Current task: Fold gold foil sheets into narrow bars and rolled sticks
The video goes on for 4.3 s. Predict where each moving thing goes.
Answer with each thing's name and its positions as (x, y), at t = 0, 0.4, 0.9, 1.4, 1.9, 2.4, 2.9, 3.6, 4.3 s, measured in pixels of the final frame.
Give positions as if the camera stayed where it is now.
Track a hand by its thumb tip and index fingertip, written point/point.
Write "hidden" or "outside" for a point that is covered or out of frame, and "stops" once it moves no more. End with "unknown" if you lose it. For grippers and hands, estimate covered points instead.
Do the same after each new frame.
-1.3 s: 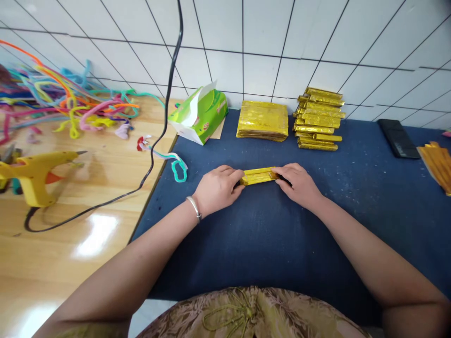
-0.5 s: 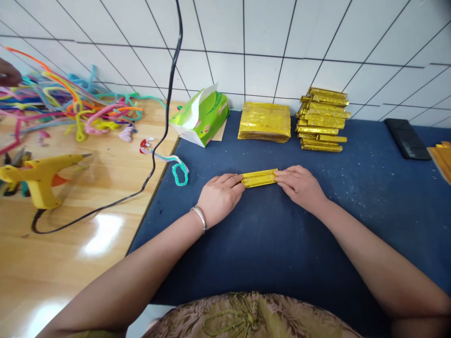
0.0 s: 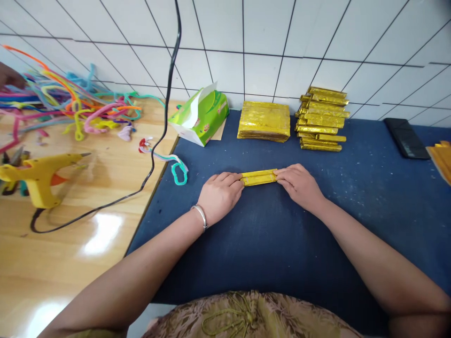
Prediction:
left hand: (243, 188)/(243, 185) (243, 185)/(244, 182) (242, 179)/(243, 181) (241, 179)/(242, 182) (241, 179)/(240, 182) (243, 178)/(247, 177) (245, 179)/(245, 179) (244, 180)/(244, 180) (248, 186)/(253, 180)
right hand: (281, 181)/(275, 181) (280, 178)/(275, 179) (279, 176)/(279, 181) (277, 175)/(281, 179) (277, 174)/(282, 179) (279, 173)/(281, 178) (279, 173)/(280, 178) (278, 174)/(281, 173) (277, 180)/(269, 175)

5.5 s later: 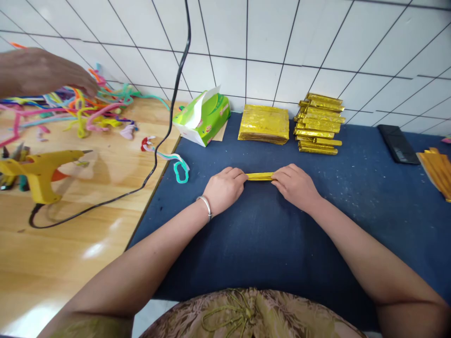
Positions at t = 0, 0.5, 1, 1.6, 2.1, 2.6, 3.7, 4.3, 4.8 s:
folded gold foil strip: (259, 177) (259, 177) (258, 178) (257, 177) (257, 177) (257, 177) (271, 168) (264, 162) (262, 161)
left hand: (243, 182)/(246, 181) (243, 181)/(244, 180) (245, 184)/(247, 181) (244, 183)/(248, 180) (242, 182)/(246, 180) (243, 175)/(244, 174) (265, 170)/(265, 166) (260, 163)/(260, 164) (257, 160)/(258, 160)
right hand: (276, 182)/(273, 180) (278, 180)/(274, 180) (275, 184)/(268, 184) (275, 184)/(269, 183) (276, 181)/(270, 181) (274, 175)/(273, 177) (280, 171)/(279, 171) (268, 165)/(266, 166) (265, 162)/(265, 163)

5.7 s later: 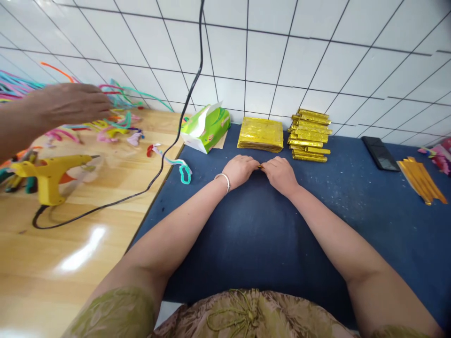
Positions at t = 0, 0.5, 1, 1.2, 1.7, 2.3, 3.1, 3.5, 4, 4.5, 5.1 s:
left hand: (256, 168)/(258, 167) (252, 164)/(252, 163) (246, 162)/(251, 159) (247, 162)/(248, 161) (246, 160)/(245, 161) (249, 163)/(249, 161) (260, 169)/(258, 169) (252, 163)/(254, 162) (248, 160)/(249, 159) (249, 161)/(250, 160) (259, 169)/(258, 173)
right hand: (263, 169)/(263, 168) (268, 167)/(268, 167) (272, 166)/(267, 164) (273, 165)/(268, 161) (272, 165)/(269, 162) (273, 167)/(268, 164) (267, 168)/(265, 169) (270, 166)/(269, 165) (273, 165)/(270, 162) (276, 165)/(270, 162) (267, 169)/(266, 173)

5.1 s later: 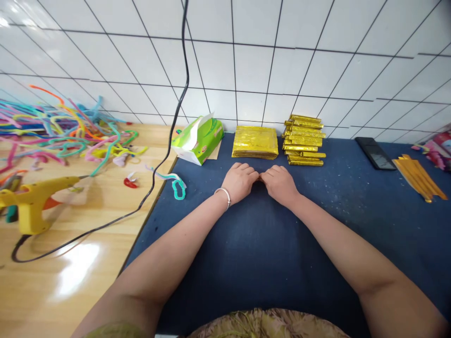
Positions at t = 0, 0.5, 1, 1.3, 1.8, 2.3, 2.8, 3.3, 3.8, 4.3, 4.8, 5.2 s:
folded gold foil strip: (259, 178) (261, 175) (259, 167) (257, 169) (255, 171) (258, 173) (257, 178) (257, 176) (255, 173) stops
left hand: (255, 178)/(254, 182) (253, 174)/(257, 175) (246, 169)/(249, 167) (244, 169)/(242, 169) (244, 173)/(239, 174) (250, 176)/(247, 174) (256, 178)/(251, 179) (254, 178)/(249, 178) (245, 173)/(249, 173) (237, 172)/(246, 169) (242, 171)/(238, 170) (240, 171)/(236, 171)
right hand: (263, 178)/(263, 181) (264, 176)/(265, 178) (272, 170)/(268, 167) (271, 172)/(269, 171) (269, 174)/(269, 173) (268, 175)/(266, 172) (261, 178)/(261, 181) (262, 179)/(263, 179) (268, 176)/(261, 174) (268, 174)/(266, 171) (271, 173)/(270, 172) (269, 176)/(273, 177)

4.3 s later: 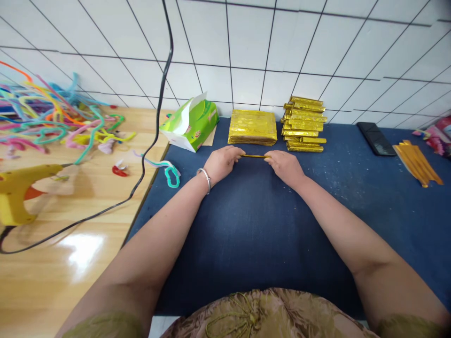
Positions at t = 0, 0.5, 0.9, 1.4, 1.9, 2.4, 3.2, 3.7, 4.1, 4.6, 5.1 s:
left hand: (234, 158)/(244, 155) (240, 157)/(235, 156) (237, 157)/(233, 157) (237, 158)/(233, 158) (250, 163)/(247, 165) (251, 165)/(250, 168) (240, 161)/(248, 159) (238, 157)/(240, 155) (238, 155)/(237, 155) (238, 158)/(234, 161) (234, 138)/(236, 145)
right hand: (267, 160)/(265, 158) (270, 159)/(269, 158) (268, 161)/(272, 163) (268, 163)/(271, 167) (264, 164)/(264, 157) (262, 166)/(262, 170) (265, 164)/(260, 161) (269, 161)/(265, 158) (268, 161)/(270, 161) (267, 162)/(271, 165) (261, 166)/(262, 173)

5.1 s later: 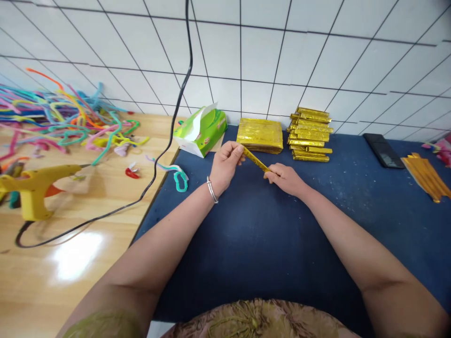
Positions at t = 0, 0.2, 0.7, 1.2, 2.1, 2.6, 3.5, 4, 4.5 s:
folded gold foil strip: (255, 160) (259, 161) (264, 167) (257, 158) (258, 167) (258, 174) (256, 166) (257, 168) (260, 171)
left hand: (242, 147)/(243, 153) (250, 154)/(251, 155) (264, 171)/(262, 166) (241, 153)/(241, 157) (247, 167)/(245, 169) (256, 174)/(254, 174) (244, 165)/(247, 166) (246, 167)/(247, 167) (250, 172)/(251, 171)
right hand: (266, 174)/(268, 182) (266, 174)/(266, 180) (266, 174)/(264, 178) (272, 167)/(271, 173) (267, 172)/(266, 165) (262, 175)/(263, 176) (271, 171)/(266, 169) (272, 171)/(267, 167) (266, 175)/(268, 167)

